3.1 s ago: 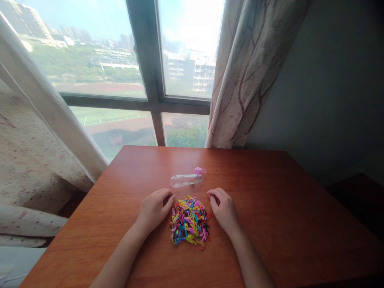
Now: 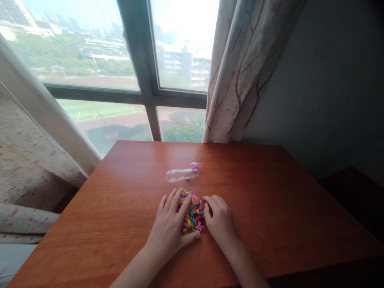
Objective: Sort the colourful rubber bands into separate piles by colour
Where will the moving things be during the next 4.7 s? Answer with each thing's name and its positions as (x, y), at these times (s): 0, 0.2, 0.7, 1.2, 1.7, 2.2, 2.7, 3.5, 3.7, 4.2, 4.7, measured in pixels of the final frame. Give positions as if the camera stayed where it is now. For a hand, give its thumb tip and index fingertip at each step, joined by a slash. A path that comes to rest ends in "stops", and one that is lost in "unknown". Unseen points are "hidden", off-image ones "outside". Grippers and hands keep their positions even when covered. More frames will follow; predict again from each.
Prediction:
pile of colourful rubber bands: (190, 213) (190, 211) (189, 202) (190, 202) (187, 204) stops
red rubber band: hidden hidden hidden hidden (217, 190) (218, 181) (217, 183) stops
left hand: (195, 232)/(193, 196) (195, 227)/(192, 194) (191, 208)/(193, 187) (195, 211)/(196, 189) (185, 200)/(188, 187) (181, 196)/(184, 188) (181, 195)/(185, 190) (179, 194)/(183, 190) (179, 193)/(181, 188) (170, 217)/(170, 218) (179, 229)/(182, 223)
right hand: (208, 204)/(201, 201) (202, 201)/(195, 199) (198, 192)/(191, 191) (205, 191)/(200, 191) (220, 192)/(215, 192) (222, 181)/(220, 182) (221, 186)/(219, 184) (221, 184)/(219, 188) (221, 185)/(219, 187) (213, 202)/(209, 203) (204, 217)/(199, 218)

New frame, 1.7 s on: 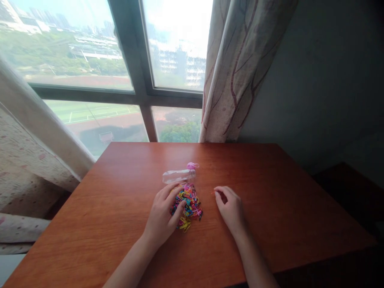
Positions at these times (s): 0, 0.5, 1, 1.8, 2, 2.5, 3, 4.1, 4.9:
red rubber band: (214, 190) (216, 181) (214, 183) stops
left hand: (182, 202)/(185, 188) (178, 198)/(181, 190) (178, 197)/(182, 192) (176, 196)/(180, 192) (176, 195)/(178, 190) (168, 220)/(167, 221) (176, 232)/(180, 225) (177, 227)/(179, 225) (178, 229)/(183, 221)
right hand: (217, 192)/(213, 192) (220, 181)/(217, 182) (218, 186)/(216, 184) (218, 184)/(217, 188) (219, 185)/(217, 187) (211, 202)/(206, 204) (202, 218)/(197, 220) (203, 215)/(197, 210) (202, 217)/(198, 216)

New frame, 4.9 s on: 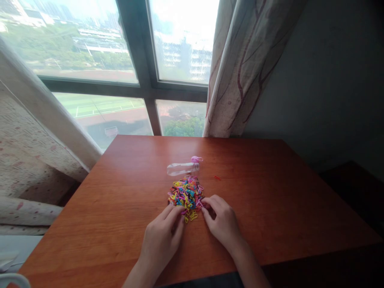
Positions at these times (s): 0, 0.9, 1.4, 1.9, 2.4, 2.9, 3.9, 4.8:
pink rubber band: hidden (199, 206) (198, 208) (198, 209) (213, 199) (219, 196) stops
right hand: (205, 208)/(201, 206) (205, 206)/(203, 209) (205, 209)/(200, 211) (204, 210)/(202, 214) (218, 200)/(216, 203) (224, 200)/(222, 202) (223, 194)/(223, 200) (214, 207)/(210, 208)

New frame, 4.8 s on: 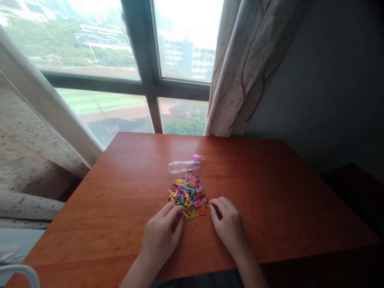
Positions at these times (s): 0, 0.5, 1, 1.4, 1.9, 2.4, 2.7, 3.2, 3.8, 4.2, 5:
yellow rubber band: hidden hidden hidden (191, 212) (221, 190) (234, 177) stops
left hand: (181, 215)/(185, 212) (182, 215)/(185, 217) (182, 216)/(185, 216) (183, 217)/(187, 217) (182, 217)/(189, 213) (182, 218)/(188, 213) (182, 217)/(188, 212) (181, 217)/(188, 211) (176, 214)/(179, 213) (180, 215)/(180, 217) (180, 220)/(184, 218)
right hand: (214, 205)/(210, 206) (213, 206)/(209, 208) (203, 214)/(198, 213) (195, 216)/(190, 212) (226, 196)/(223, 197) (238, 180)/(237, 181) (238, 181)/(237, 181) (238, 179)/(237, 181) (215, 206)/(212, 208) (213, 207)/(209, 211) (199, 219)/(194, 216)

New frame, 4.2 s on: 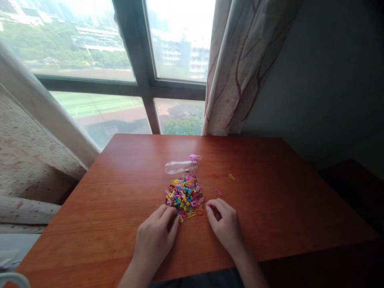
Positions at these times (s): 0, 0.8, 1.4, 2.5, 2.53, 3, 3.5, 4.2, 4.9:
blue rubber band: hidden (184, 217) (184, 217) (213, 200) (219, 197) (238, 190) stops
left hand: (177, 216)/(177, 218) (177, 221)/(181, 219) (177, 223)/(181, 221) (176, 220)/(181, 213) (175, 219)/(181, 212) (175, 218)/(180, 213) (176, 218)/(180, 214) (181, 219)/(184, 219) (179, 221)/(184, 220)
right hand: (210, 207)/(206, 211) (195, 219)/(191, 217) (188, 220)/(186, 221) (218, 204)/(214, 204) (223, 202)/(220, 201) (241, 194)/(240, 195) (239, 194)/(240, 195) (208, 209)/(205, 211) (191, 219)/(188, 216)

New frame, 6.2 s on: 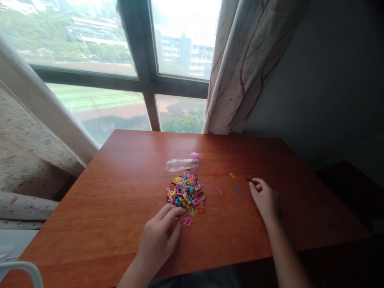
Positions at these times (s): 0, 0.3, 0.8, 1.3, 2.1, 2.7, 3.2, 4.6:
pink rubber band: (187, 221) (187, 221) (187, 221) (187, 221) (187, 221) (187, 221) (189, 222) (221, 191)
left hand: (181, 218)/(186, 214) (181, 218)/(187, 214) (180, 218)/(186, 213) (177, 218)/(180, 216) (176, 221)/(177, 221) (179, 221)/(182, 220) (183, 225)/(185, 229) (206, 191)/(206, 192)
right hand: (252, 183)/(252, 182) (252, 183)/(252, 184) (252, 181)/(252, 181) (216, 205)/(211, 205) (209, 207)/(204, 208) (208, 208)/(203, 209) (208, 208)/(203, 208) (210, 215)/(204, 217)

